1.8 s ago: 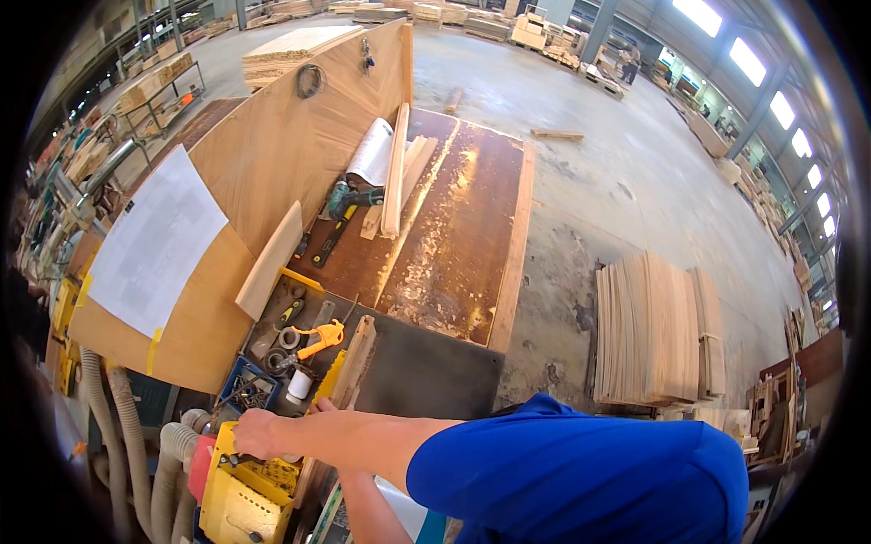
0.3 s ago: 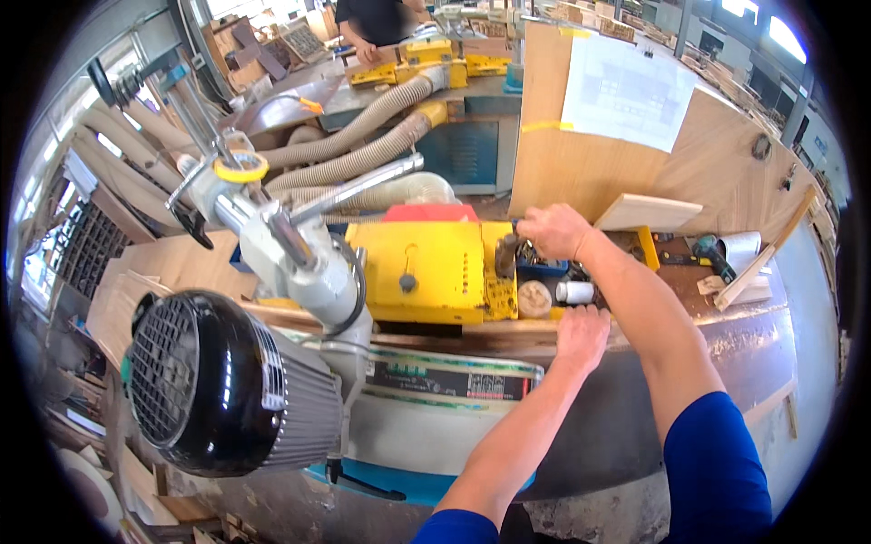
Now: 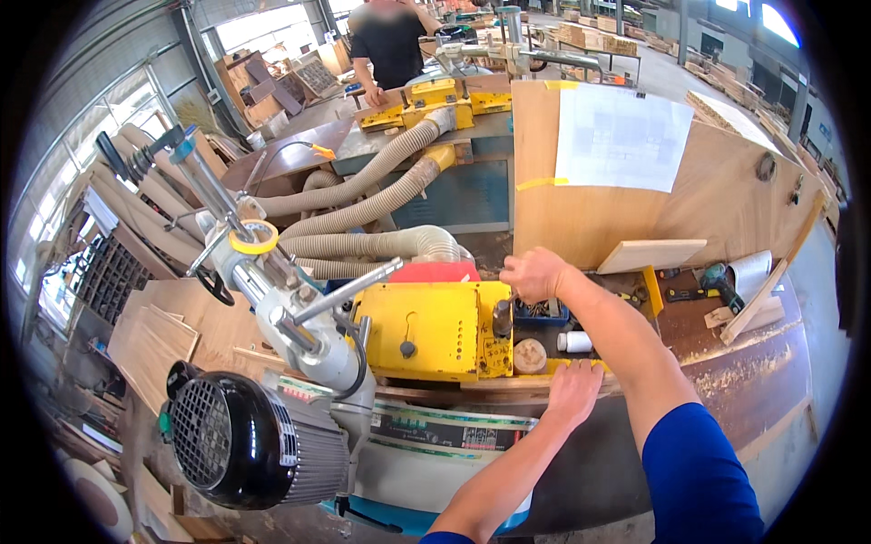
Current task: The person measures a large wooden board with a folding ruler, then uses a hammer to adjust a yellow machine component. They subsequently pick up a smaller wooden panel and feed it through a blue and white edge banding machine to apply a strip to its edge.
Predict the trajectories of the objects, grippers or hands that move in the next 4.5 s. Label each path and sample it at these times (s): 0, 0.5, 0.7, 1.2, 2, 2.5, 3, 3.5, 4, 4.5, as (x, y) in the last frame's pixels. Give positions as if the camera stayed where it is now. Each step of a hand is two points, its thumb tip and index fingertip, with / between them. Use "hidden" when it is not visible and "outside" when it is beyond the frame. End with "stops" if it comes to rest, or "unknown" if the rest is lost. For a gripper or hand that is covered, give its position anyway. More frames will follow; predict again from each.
claw hammer with yellow and black handle: (687, 294) (687, 294) (687, 294) (687, 294) (687, 294) (687, 294) (687, 294) (687, 294) (685, 300) (706, 293)
metal T-handle locking bolt: (504, 310) (513, 304) (509, 303) (501, 311) (499, 310) (497, 312) (481, 302) (496, 302) stops
left hand: (592, 387)/(589, 377) (589, 395)/(587, 384) (586, 389)/(583, 380) (587, 395)/(582, 384) (578, 401)/(572, 392) (579, 401)/(573, 389) (582, 397)/(572, 375) (574, 407)/(573, 384) stops
right hand: (517, 289)/(515, 282) (521, 305)/(535, 272) (503, 297)/(528, 278) (506, 288)/(519, 274) (499, 292)/(511, 283) (499, 293)/(510, 284) (469, 294)/(470, 273) (625, 301)/(620, 312) (673, 291)/(678, 297) (697, 287)/(701, 286)

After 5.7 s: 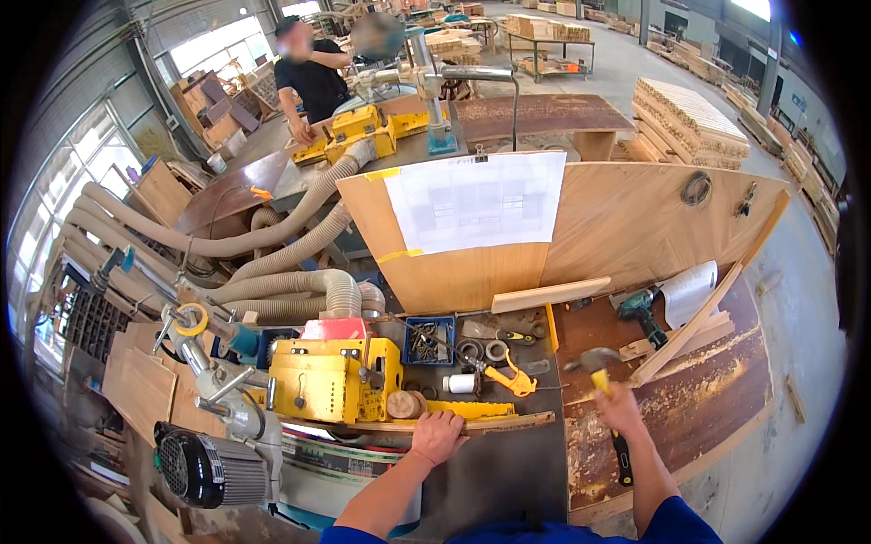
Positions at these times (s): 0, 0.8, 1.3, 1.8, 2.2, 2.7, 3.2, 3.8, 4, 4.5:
claw hammer with yellow and black handle: (611, 411) (605, 430) (604, 420) (610, 411) (596, 387) (565, 376) (544, 378) (530, 389) stops
right hand: (599, 391)/(603, 400) (594, 422)/(601, 419) (597, 417)/(604, 417) (601, 401)/(608, 397) (588, 377)/(591, 372) (558, 372)/(563, 374) (539, 376)/(548, 383) (530, 387)/(541, 394) (531, 386)/(540, 393) (532, 380)/(537, 389)

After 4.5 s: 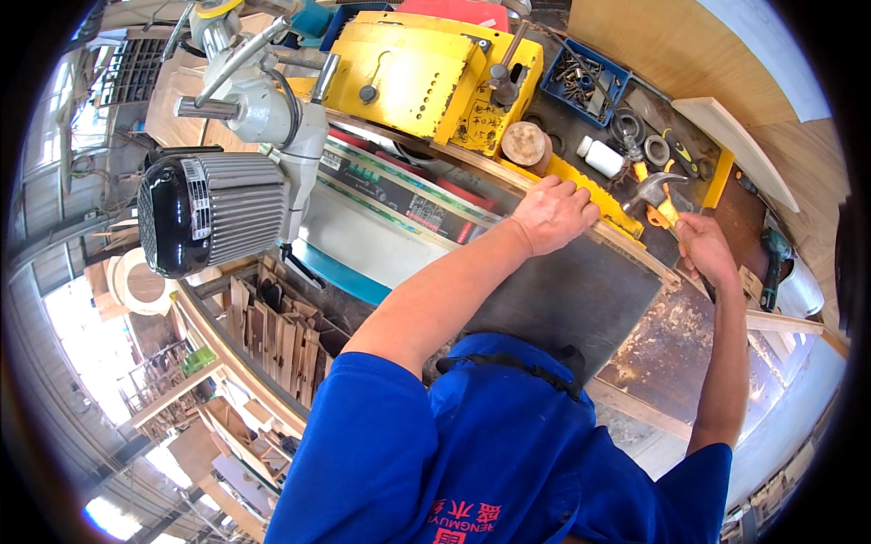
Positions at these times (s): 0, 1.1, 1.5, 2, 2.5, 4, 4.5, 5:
claw hammer with yellow and black handle: (686, 237) (687, 233) (688, 231) (689, 241) (708, 205) (717, 195) stops
right hand: (678, 222)/(674, 235) (676, 221)/(672, 234) (677, 220)/(672, 230) (684, 227)/(680, 240) (695, 189)/(697, 201) (502, 94)/(540, 81) (493, 93)/(533, 92) (502, 89)/(545, 81)

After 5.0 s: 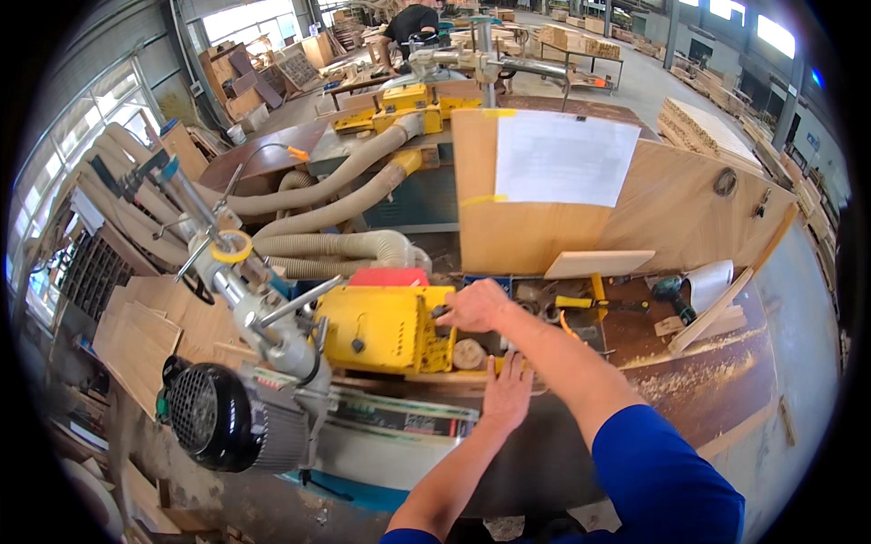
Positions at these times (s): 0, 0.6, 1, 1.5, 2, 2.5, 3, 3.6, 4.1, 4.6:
metal T-handle locking bolt: (444, 310) (462, 304) (456, 321) hidden hidden hidden hidden hidden hidden hidden
left hand: (530, 393)/(528, 366) outside outside outside outside outside outside outside outside outside
right hand: (440, 322)/(463, 308) (454, 307)/(483, 306) (465, 367)/(471, 352) (596, 481)/(603, 486) (611, 473)/(611, 468) (607, 469)/(600, 449) (594, 483)/(594, 458) (575, 470)/(575, 465) (566, 463)/(566, 452) outside

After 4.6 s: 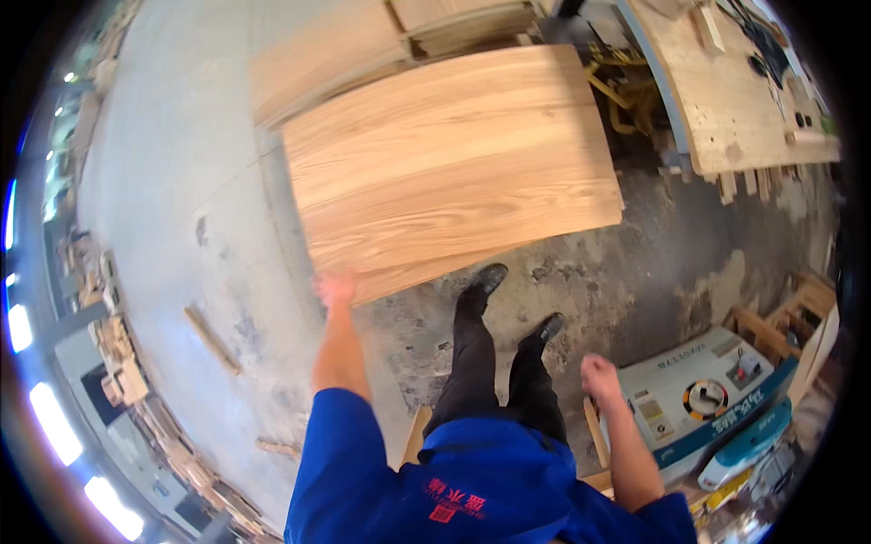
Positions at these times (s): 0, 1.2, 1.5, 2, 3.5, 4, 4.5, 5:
wood-grain panel: (452, 163) (458, 230) (473, 262) (589, 301) (638, 416) (641, 402) (643, 400) (630, 384)
left hand: (355, 270)/(321, 272) (318, 288)/(309, 299) (306, 296)/(309, 304) (352, 232)/(367, 223) (673, 324)/(671, 309) (671, 317)/(665, 308) (680, 320)/(665, 315) (678, 319)/(657, 312)
right hand: (586, 361)/(582, 364) (602, 233)/(607, 238) (626, 254)/(622, 261) (683, 412)/(669, 404) (584, 517)/(591, 504) (584, 495)/(581, 490) (579, 495)/(577, 491) (583, 484)/(574, 478)

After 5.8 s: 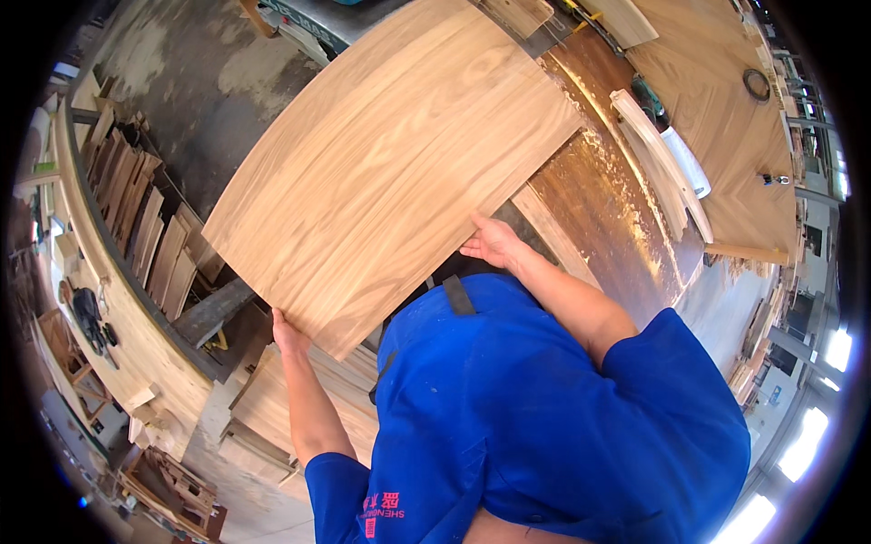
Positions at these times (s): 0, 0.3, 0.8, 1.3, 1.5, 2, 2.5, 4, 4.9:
wood-grain panel: (397, 170) (395, 173) (391, 157) (400, 153) (402, 182) (311, 135) (331, 160) (373, 193) (357, 197)
left hand: (275, 307)/(289, 294) (274, 307)/(289, 296) (256, 312)/(271, 301) (242, 336)/(226, 320) (240, 352)/(229, 339) (182, 327)/(203, 329) (209, 308)/(222, 300) (316, 335)/(321, 331) (325, 312)/(325, 317)
right hand: (473, 210)/(460, 221) (472, 211)/(458, 221) (460, 207)/(442, 214) (490, 169)/(468, 180) (558, 122)/(510, 147) (425, 174)/(428, 182) (440, 190)/(436, 197) (484, 218)/(492, 220) (522, 169)/(502, 127)

